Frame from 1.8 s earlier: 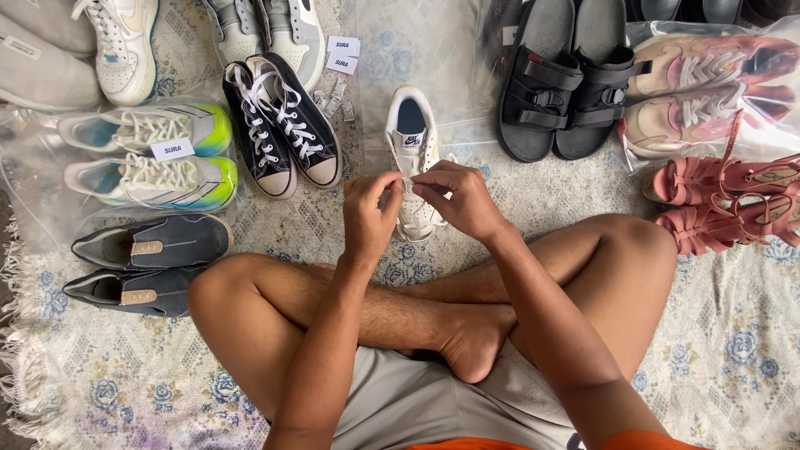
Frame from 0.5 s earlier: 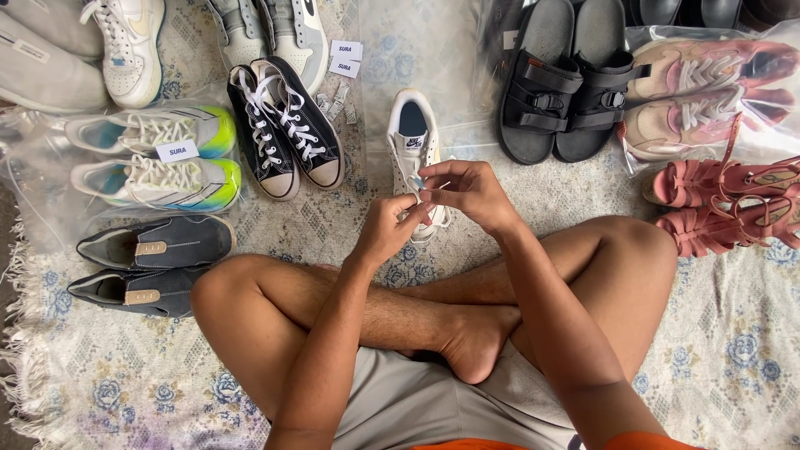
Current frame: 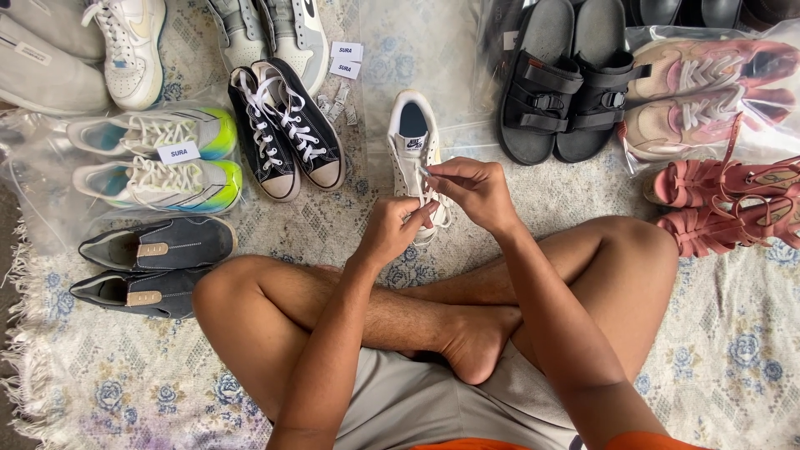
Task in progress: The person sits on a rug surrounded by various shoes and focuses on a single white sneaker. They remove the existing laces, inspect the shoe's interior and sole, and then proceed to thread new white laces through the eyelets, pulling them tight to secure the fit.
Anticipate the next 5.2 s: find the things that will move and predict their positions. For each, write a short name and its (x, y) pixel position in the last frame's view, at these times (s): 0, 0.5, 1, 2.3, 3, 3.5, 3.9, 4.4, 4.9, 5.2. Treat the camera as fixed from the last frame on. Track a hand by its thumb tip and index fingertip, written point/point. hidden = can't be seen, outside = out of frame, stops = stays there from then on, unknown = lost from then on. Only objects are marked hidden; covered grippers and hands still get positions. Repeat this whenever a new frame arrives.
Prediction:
white shoelace: (432, 204) (432, 203) (431, 202) (413, 161) (405, 155) (398, 189) (394, 174) (404, 179) (373, 179) (359, 178)
left hand: (434, 207)/(429, 228) (436, 212)/(429, 235) (427, 212)/(424, 235) (295, 173)/(303, 193) (291, 172)/(297, 194) (322, 158)/(306, 124) (399, 201)/(384, 153) (387, 181)/(394, 169) (286, 181)/(290, 173) (262, 182)/(263, 167)
right hand: (430, 182)/(430, 169) (429, 180)/(426, 171) (433, 180)/(429, 168) (540, 135)/(537, 110) (554, 133)/(554, 113) (539, 137)/(546, 119) (416, 186)/(412, 174) (429, 190)/(424, 181) (474, 179)/(469, 172) (486, 172)/(479, 162)

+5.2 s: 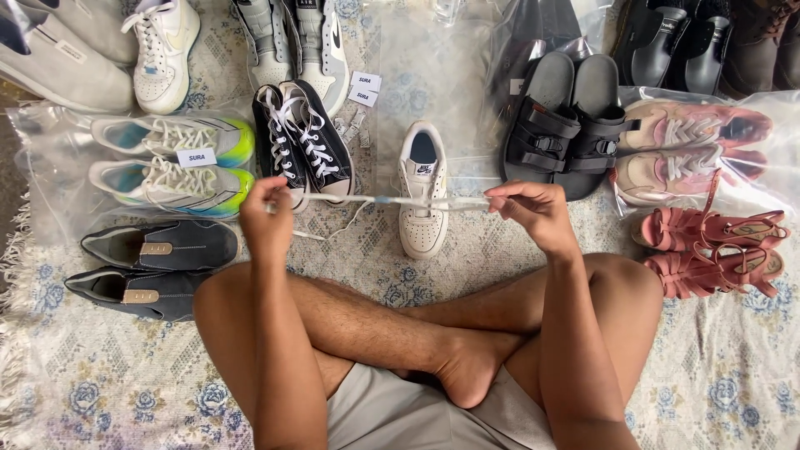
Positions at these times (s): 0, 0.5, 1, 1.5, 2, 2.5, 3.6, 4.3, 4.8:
white shoelace: (378, 200) (339, 223) (375, 202) (369, 199) (362, 202) (357, 205) (334, 221) stops
left hand: (284, 196)/(286, 182) (416, 235)/(419, 235) (307, 192)/(306, 198) (274, 193)/(273, 198) (233, 201)/(239, 206) (280, 199)/(285, 203) (445, 224)/(441, 232) (429, 219)/(427, 208) (433, 223)/(431, 210)
right hand: (496, 204)/(491, 195) (433, 232)/(423, 211) (473, 216)/(468, 195) (488, 208)/(484, 192) (485, 209)/(482, 202) (491, 208)/(483, 201) (441, 214)/(441, 225) (463, 205)/(455, 200) (447, 216)/(451, 208)

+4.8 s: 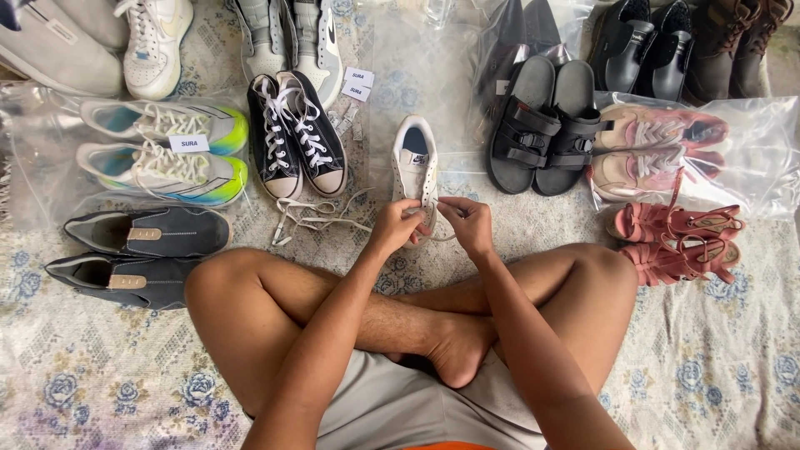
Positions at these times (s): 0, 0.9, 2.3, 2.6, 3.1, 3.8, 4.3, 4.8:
white shoelace: (322, 216) (324, 220) (328, 219) (327, 220) (326, 220) (328, 218) (384, 189) (341, 215)
left hand: (424, 215)/(421, 204) (420, 219)/(421, 208) (416, 211)/(422, 210) (418, 215)/(427, 210) (417, 213)/(419, 212) (401, 200)/(404, 197) (373, 178)/(375, 174) (387, 182)/(392, 182)
right hand: (438, 208)/(441, 201) (435, 215)/(433, 209) (430, 212)/(434, 208) (430, 212)/(433, 209) (428, 212)/(434, 209) (424, 203)/(431, 208) (427, 200)/(430, 205) (419, 205)/(429, 207)

